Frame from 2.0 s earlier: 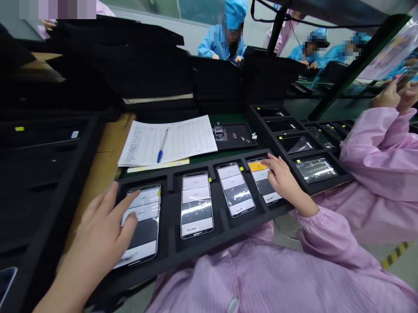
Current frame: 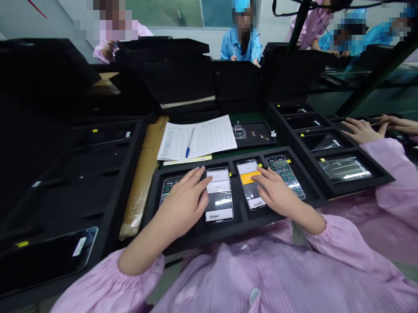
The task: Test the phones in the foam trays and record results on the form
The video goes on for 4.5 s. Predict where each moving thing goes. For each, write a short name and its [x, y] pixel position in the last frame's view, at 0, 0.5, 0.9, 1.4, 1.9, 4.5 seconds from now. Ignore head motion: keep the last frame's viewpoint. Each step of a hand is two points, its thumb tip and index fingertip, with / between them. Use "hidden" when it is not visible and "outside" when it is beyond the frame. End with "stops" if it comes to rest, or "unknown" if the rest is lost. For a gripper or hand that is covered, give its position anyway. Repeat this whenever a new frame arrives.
smartphone with yellow sticker: [170, 189] [170, 189] [170, 189] [170, 189] [170, 189] [164, 211]
left hand: [205, 190]/[210, 178] [215, 188]/[220, 177] [216, 202]/[222, 188] [212, 206]/[216, 190] [221, 192]/[225, 179] [167, 172]/[164, 170]
right hand: [260, 187]/[250, 183] [262, 197]/[253, 185] [264, 196]/[255, 183] [264, 180]/[255, 170] [285, 174]/[275, 164] [289, 155]/[285, 151]

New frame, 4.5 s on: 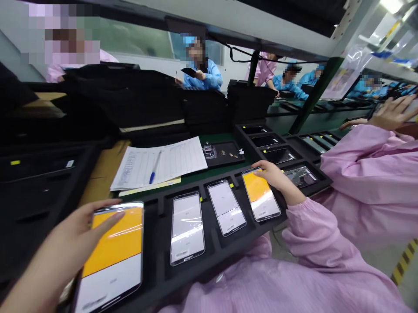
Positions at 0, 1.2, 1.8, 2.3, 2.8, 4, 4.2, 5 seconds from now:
smartphone with yellow sticker: [114, 256] [130, 245] [130, 245] [130, 245] [130, 245] [130, 245] [130, 245] [127, 246]
smartphone with yellow sticker: [187, 227] hidden [158, 239] [182, 221] stops
right hand: [255, 171]/[252, 167] [222, 210]/[224, 193] unknown

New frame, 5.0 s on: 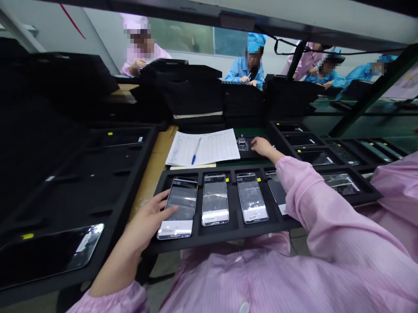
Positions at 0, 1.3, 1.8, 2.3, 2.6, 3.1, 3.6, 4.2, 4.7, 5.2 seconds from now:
smartphone with yellow sticker: [179, 207] [205, 189] [178, 210] [182, 208] stops
smartphone with yellow sticker: [215, 199] [215, 199] [215, 199] [226, 193] [223, 184] [222, 184] [217, 190] [219, 201] stops
smartphone with yellow sticker: [251, 197] [251, 197] [251, 197] [251, 197] [251, 197] [251, 197] [251, 197] [255, 196] [263, 192] [250, 179]
small USB test plug: hidden hidden hidden [249, 222] [238, 215] [240, 217] [252, 178] [262, 147] [271, 220] [267, 211]
left hand: [183, 203]/[176, 190] [207, 189]/[202, 179] [176, 200]/[171, 186] [228, 197]/[218, 182] [223, 190]/[219, 184] [226, 191]/[218, 183] [224, 197]/[217, 186] [258, 207]/[247, 183] [265, 194]/[259, 187] [252, 184]/[245, 177]
right hand: [244, 143]/[246, 140] [217, 223]/[231, 207] [250, 143]/[252, 141] [242, 205]/[243, 205] [241, 215]/[243, 221] [240, 216]/[244, 223] [252, 178]/[256, 179] [264, 148]/[262, 149] [270, 221]/[266, 219] [269, 213]/[271, 221]

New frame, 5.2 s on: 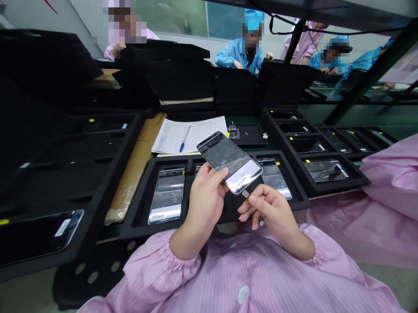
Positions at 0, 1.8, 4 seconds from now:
smartphone with yellow sticker: [229, 163] [241, 178] [241, 178]
smartphone with yellow sticker: [275, 178] [280, 167] [268, 183]
small USB test plug: [246, 195] [288, 185] hidden
left hand: [232, 168]/[226, 162] [284, 160]/[281, 161] [144, 225]/[158, 211]
right hand: [247, 196]/[251, 204] [295, 186]/[295, 188] [230, 206]/[228, 213]

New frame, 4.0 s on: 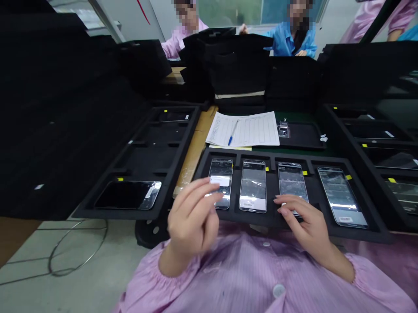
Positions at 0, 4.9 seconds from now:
left hand: [210, 207]/[220, 197] [192, 171]/[195, 178]
right hand: [284, 210]/[281, 216] [372, 196]/[360, 186]

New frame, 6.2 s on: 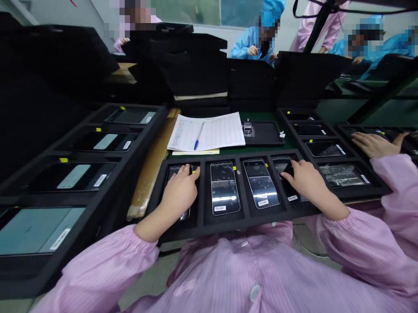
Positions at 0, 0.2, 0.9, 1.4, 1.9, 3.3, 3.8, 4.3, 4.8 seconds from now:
left hand: [189, 181]/[197, 168] [225, 178]/[226, 162] [229, 176]/[235, 166] [214, 216]/[212, 196] [177, 214]/[178, 189] [183, 198]/[189, 185] [168, 192]/[177, 180] [171, 188]/[174, 173] [176, 189]/[182, 175]
right hand: [283, 171]/[289, 163] [266, 186]/[265, 169] [264, 192]/[260, 185] [265, 223]/[259, 195] [282, 198]/[278, 182] [274, 181]/[263, 170] [232, 184]/[222, 178] [230, 183]/[221, 175] [231, 192]/[219, 183]

